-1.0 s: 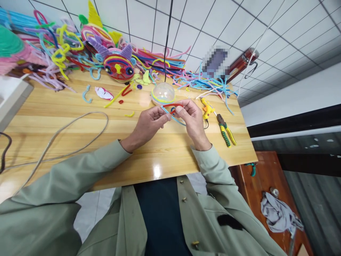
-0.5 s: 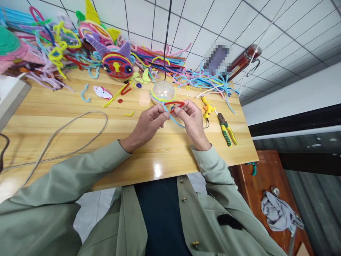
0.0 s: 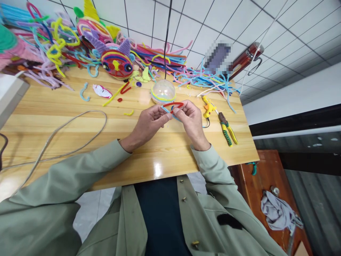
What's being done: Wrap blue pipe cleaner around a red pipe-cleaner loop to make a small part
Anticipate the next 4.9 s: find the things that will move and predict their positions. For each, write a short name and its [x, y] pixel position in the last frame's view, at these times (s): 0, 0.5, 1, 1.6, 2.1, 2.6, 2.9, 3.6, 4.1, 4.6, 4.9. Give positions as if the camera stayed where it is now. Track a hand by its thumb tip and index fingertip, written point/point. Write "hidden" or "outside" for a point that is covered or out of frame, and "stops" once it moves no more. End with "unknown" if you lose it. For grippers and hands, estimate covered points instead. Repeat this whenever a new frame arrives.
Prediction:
red pipe-cleaner loop: [174, 105] [175, 104] [175, 105] [174, 105] [175, 106] [175, 107] [172, 106] [171, 112] [171, 112] [170, 116] [171, 110]
long light-blue pipe cleaner: [175, 117] [177, 123] [178, 125] [178, 122] [168, 110] [167, 110] [179, 130] [178, 133] [177, 133] [176, 133] [177, 131]
left hand: [175, 116]/[168, 117] [173, 112]/[167, 119] [176, 114]/[167, 118] [173, 114]/[165, 120] [172, 114]/[167, 119] [169, 113]/[166, 119] [168, 114]/[165, 117] [168, 109]/[165, 114] [166, 108]/[164, 114] [171, 110]/[163, 116] [175, 111]/[167, 115]
right hand: [171, 107]/[174, 109] [172, 106]/[175, 109] [172, 107]/[174, 110] [170, 109]/[173, 111] [166, 113]/[170, 112] [163, 115]/[169, 112] [176, 105]/[176, 110] [172, 109]/[172, 113] [171, 108]/[174, 115] [168, 110]/[173, 118] [173, 105]/[177, 114]

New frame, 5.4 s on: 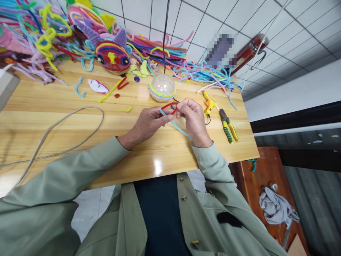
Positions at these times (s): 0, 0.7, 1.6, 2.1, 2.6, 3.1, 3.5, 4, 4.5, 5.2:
red pipe-cleaner loop: [171, 107] [173, 104] [174, 105] [173, 103] [175, 103] [175, 103] [169, 97] [169, 98] [176, 113] [174, 113]
long light-blue pipe cleaner: [177, 127] [178, 123] [178, 119] [176, 118] [178, 122] [181, 125] [179, 119] [189, 128] [208, 93] [185, 63]
left hand: [176, 118]/[174, 119] [177, 117]/[170, 121] [179, 118]/[171, 121] [178, 116]/[170, 118] [174, 113]/[168, 118] [173, 113]/[167, 118] [166, 107]/[163, 112] [167, 110]/[163, 113] [171, 121]/[170, 128] [170, 126]/[170, 129]
right hand: [175, 100]/[180, 112] [175, 100]/[179, 108] [173, 103]/[178, 109] [169, 106]/[175, 112] [168, 112]/[172, 111] [167, 114]/[169, 110] [172, 119]/[175, 116] [175, 119]/[173, 113] [172, 115]/[174, 119] [172, 117]/[175, 114]

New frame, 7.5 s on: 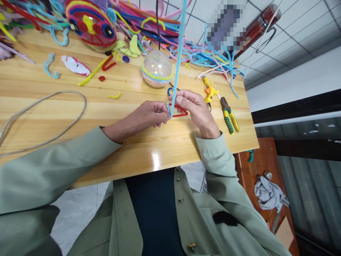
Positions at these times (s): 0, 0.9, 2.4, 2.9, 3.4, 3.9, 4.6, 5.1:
red pipe-cleaner loop: [180, 112] [181, 126] [162, 119] stops
long light-blue pipe cleaner: [179, 57] [213, 90] [172, 144] [175, 145] [176, 146] [175, 146] stops
yellow hot glue gun: [211, 90] [211, 90] [211, 90] [211, 87] [220, 75] [214, 98] [214, 99] [213, 96]
pale pink pipe cleaner: hidden hidden hidden hidden hidden [228, 70] [226, 67] [214, 87]
left hand: [167, 121]/[165, 121] [170, 123]/[167, 123] [161, 118]/[156, 115] [162, 120]/[158, 119] [164, 121]/[158, 119] [162, 120]/[159, 121] [161, 120]/[160, 121] [162, 118]/[158, 119]
right hand: [174, 96]/[170, 102] [178, 112]/[178, 109] [216, 95]/[213, 103] [211, 91]/[214, 96] [219, 84]/[220, 88] [221, 100]/[222, 102] [235, 72]/[231, 73] [215, 101]/[215, 107]

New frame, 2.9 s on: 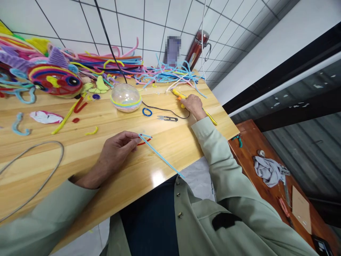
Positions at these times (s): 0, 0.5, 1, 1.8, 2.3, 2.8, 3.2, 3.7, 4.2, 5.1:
red pipe-cleaner loop: [144, 141] [144, 141] [145, 141] [145, 139] [144, 139] [145, 141] [145, 141] [145, 141] [145, 139] [136, 143]
yellow hot glue gun: [181, 96] [182, 86] [186, 104] [187, 105] [185, 103] [185, 101] [186, 100] [186, 100] [186, 100] [193, 84]
pale pink pipe cleaner: hidden hidden [188, 80] [186, 78] [182, 95] [177, 89] [172, 84] [171, 86] [181, 77] hidden
left hand: [142, 139]/[139, 139] [144, 139]/[140, 140] [143, 140]/[141, 140] [141, 140]/[142, 141] [142, 138]/[140, 139] [141, 139]/[141, 139] [141, 140]/[142, 140] [141, 140]/[143, 142] [141, 140]/[144, 141] [135, 138]/[138, 138]
right hand: [181, 99]/[186, 102] [184, 93]/[186, 96] [192, 104]/[194, 106] [194, 79]/[192, 81] [188, 106]/[191, 111] unknown

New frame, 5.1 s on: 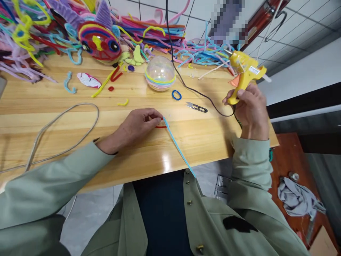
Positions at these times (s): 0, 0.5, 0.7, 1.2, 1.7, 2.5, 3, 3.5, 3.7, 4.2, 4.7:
long light-blue pipe cleaner: [178, 147] [178, 148] [179, 150] [175, 157] [163, 150] [139, 137] [112, 144] [116, 133] stops
yellow hot glue gun: [246, 69] [211, 86] [206, 90] [212, 84] [227, 76] [238, 79] [198, 102] [195, 116] [193, 116] [189, 120] [189, 120]
left hand: [160, 119]/[162, 121] [158, 128]/[161, 124] [161, 126]/[166, 127] [158, 134]/[169, 135] [166, 111]/[171, 110] [174, 88]/[170, 89] [154, 131]/[161, 123] [156, 124]/[162, 128] [155, 125]/[162, 127] [156, 126]/[162, 131] [155, 126]/[160, 133]
right hand: [232, 90]/[235, 91] [203, 101]/[210, 104] [197, 105]/[198, 103] [204, 98]/[203, 97] [221, 81]/[217, 85] [240, 80]/[223, 89] [196, 111]/[191, 116] [191, 126]/[191, 128] [190, 126]/[191, 130] [186, 129]/[183, 129] [186, 130]/[184, 130]

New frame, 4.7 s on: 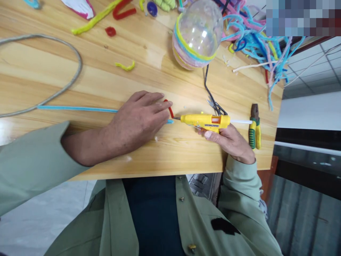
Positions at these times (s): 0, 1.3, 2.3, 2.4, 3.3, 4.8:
left hand: [163, 115]/[164, 125] [159, 117]/[172, 114] [159, 121]/[175, 113] [159, 121]/[175, 114] [158, 119]/[174, 114] [162, 117]/[172, 118]

